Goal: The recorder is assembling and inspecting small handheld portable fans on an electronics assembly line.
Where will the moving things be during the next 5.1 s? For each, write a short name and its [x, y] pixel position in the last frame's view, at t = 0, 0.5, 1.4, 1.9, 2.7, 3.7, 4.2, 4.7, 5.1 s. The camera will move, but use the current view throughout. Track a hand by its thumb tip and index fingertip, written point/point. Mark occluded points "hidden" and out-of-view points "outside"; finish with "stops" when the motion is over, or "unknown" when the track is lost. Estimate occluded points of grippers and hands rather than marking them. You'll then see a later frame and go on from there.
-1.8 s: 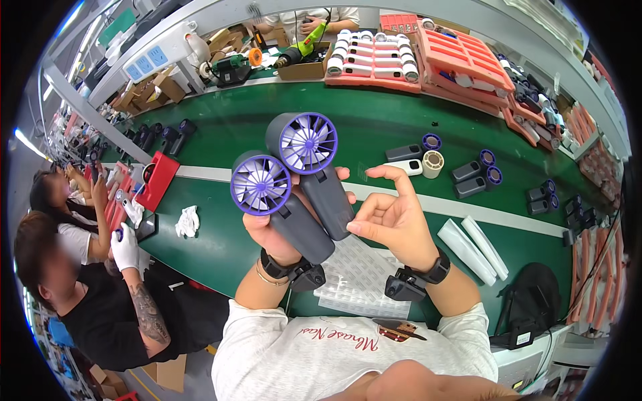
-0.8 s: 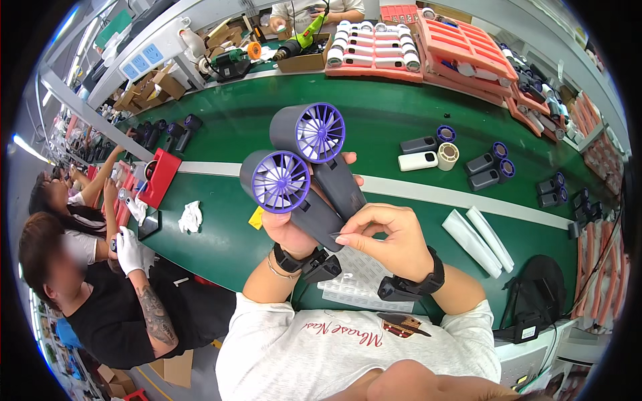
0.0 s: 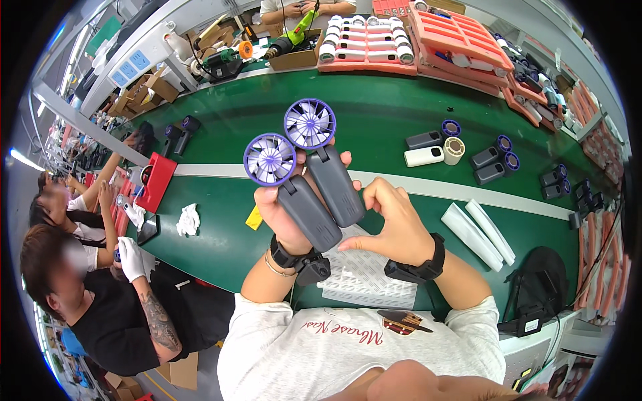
pair of grey and purple handheld fans: [305, 178] [355, 130] [364, 144] stops
white sheet of sticker labels: [356, 262] [352, 242] [359, 230] [349, 233] [338, 241] [341, 249] [338, 234] stops
left hand: [263, 185]/[302, 143] [350, 145]/[350, 121] [341, 232]/[334, 227] [328, 225]/[323, 223] [315, 228]/[311, 227] [318, 232]/[320, 229] [278, 272]/[283, 282] [234, 312]/[239, 305] [292, 324]/[297, 314]
right hand: [341, 247]/[373, 208] [374, 264]/[390, 240] [375, 225]/[379, 225] [373, 218]/[379, 217] [374, 224]/[377, 220] [371, 213]/[361, 189] [368, 203]/[359, 184] [361, 197]/[354, 183] [369, 197]/[361, 186]

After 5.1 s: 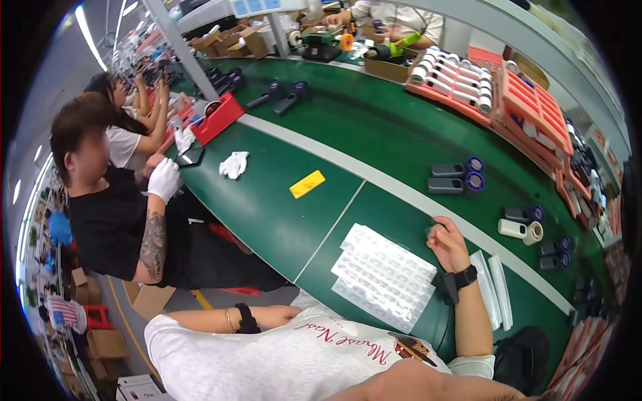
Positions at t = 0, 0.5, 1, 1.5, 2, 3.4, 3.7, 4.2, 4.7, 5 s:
pair of grey and purple handheld fans: [279, 97] [279, 97] [279, 97] [279, 97] [279, 97] [353, 136] [350, 165] [356, 173] [352, 167] [354, 167]
left hand: [300, 329]/[308, 320] [300, 323]/[304, 317] [304, 296]/[306, 292] [298, 314]/[297, 309] [313, 160]/[311, 153] [343, 135]/[364, 127] [323, 154]/[359, 147] [315, 168]/[351, 167] [315, 166]/[353, 153] [314, 168]/[359, 138]
right hand: [439, 233]/[434, 219] [443, 232]/[437, 219] [441, 232]/[436, 220] [443, 234]/[437, 221] [441, 234]/[436, 220] [425, 223]/[433, 192] [394, 208]/[411, 167] [396, 215]/[420, 180] [391, 215]/[398, 203] [372, 225]/[375, 222]

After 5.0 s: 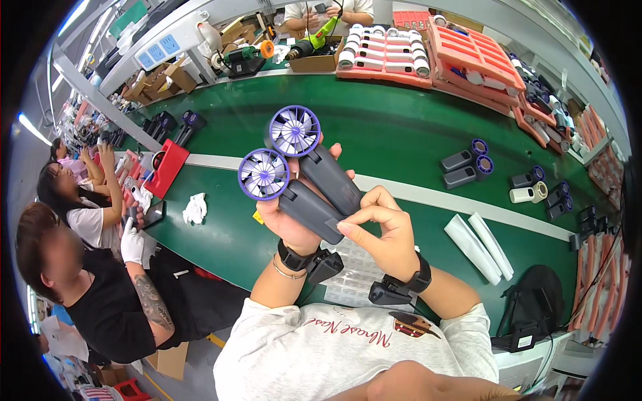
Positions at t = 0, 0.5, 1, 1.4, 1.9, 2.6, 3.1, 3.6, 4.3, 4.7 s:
pair of grey and purple handheld fans: [302, 177] [306, 176] [356, 130] [350, 140] [363, 143] stops
white sheet of sticker labels: [356, 255] [356, 255] [356, 255] [356, 255] [356, 255] [356, 255] [355, 252] [342, 251] [347, 249] [347, 247]
left hand: [260, 192]/[297, 144] [268, 192]/[302, 161] [335, 146]/[345, 130] [339, 151]/[342, 134] [344, 163]/[347, 146] [353, 201]/[356, 188] [338, 245]/[337, 236] [332, 236]/[332, 234] [328, 234]/[332, 232] [324, 225]/[330, 223]
right hand: [343, 231]/[345, 226] [342, 217]/[359, 219] [356, 234]/[365, 222] [484, 227]/[483, 215] [449, 387]/[450, 365] [510, 332]/[512, 337] [368, 246]/[369, 237] [364, 250]/[361, 240] [364, 227]/[354, 201] [369, 222]/[359, 191]

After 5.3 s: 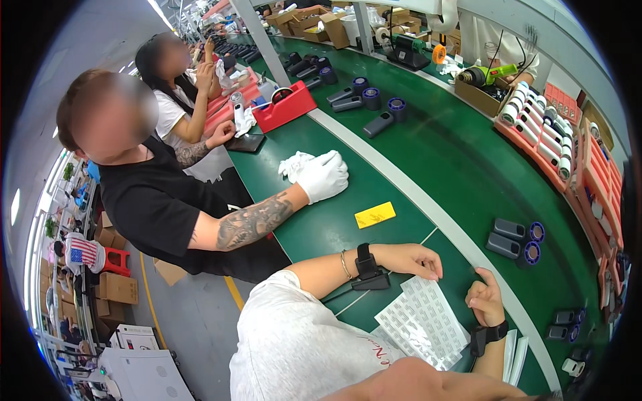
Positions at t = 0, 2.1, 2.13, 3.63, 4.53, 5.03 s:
pair of grey and purple handheld fans: [371, 108] [371, 108] [371, 108] [421, 130] [511, 248] [523, 260]
left hand: [434, 280]/[437, 279] [466, 302]/[498, 234] [467, 306]/[500, 237] [425, 149]/[412, 133] [434, 224]/[475, 208] [439, 233]/[476, 214]
right hand: [468, 304]/[475, 268] [478, 278]/[486, 257] [479, 278]/[488, 257] [470, 280]/[468, 256] [476, 274]/[511, 232] [481, 267]/[514, 233]

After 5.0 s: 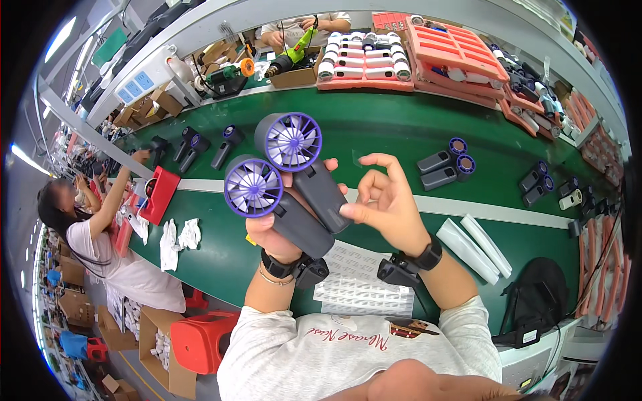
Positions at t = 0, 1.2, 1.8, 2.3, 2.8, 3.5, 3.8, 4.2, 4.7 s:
pair of grey and purple handheld fans: [291, 193] [298, 186] [313, 168] [364, 154] [381, 158] stops
white sheet of sticker labels: [356, 261] [356, 261] [356, 261] [356, 261] [364, 264] [363, 249] [360, 246] [357, 247] [355, 255]
left hand: [265, 219]/[290, 181] [274, 218]/[298, 161] [283, 175]/[312, 133] [360, 174]/[362, 149] [336, 258]/[342, 241] [333, 247]/[329, 244] [329, 243]/[321, 243] stops
right hand: [347, 212]/[360, 162] [333, 242]/[348, 226] [341, 233]/[366, 199] [364, 222]/[377, 203] [378, 260]/[382, 242] [390, 240]/[393, 240] [388, 236]/[392, 237] [388, 242]/[394, 242] [386, 255]/[391, 250]

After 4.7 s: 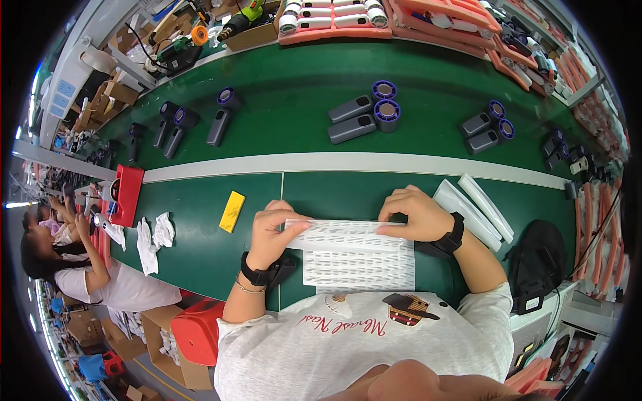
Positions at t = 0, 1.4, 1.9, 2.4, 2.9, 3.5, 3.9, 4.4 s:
pair of grey and purple handheld fans: [201, 124] [201, 124] [201, 124] [201, 124] [201, 124] [223, 113] [249, 101] [162, 178]
white sheet of sticker labels: [344, 236] [293, 227] [282, 230] [293, 236] [289, 223] stops
left hand: [307, 228]/[306, 220] [271, 207]/[272, 207] [266, 205]/[271, 203] [280, 207]/[281, 204] [272, 203]/[269, 184] [229, 114]/[221, 118] [269, 110]/[249, 101] [167, 183]/[189, 137]
right hand: [380, 233]/[386, 225] [370, 237]/[372, 220] [343, 222]/[328, 199] [353, 195]/[331, 165] [343, 173]/[331, 154] [338, 183]/[325, 167] [333, 180]/[322, 167] [258, 192]/[251, 129]

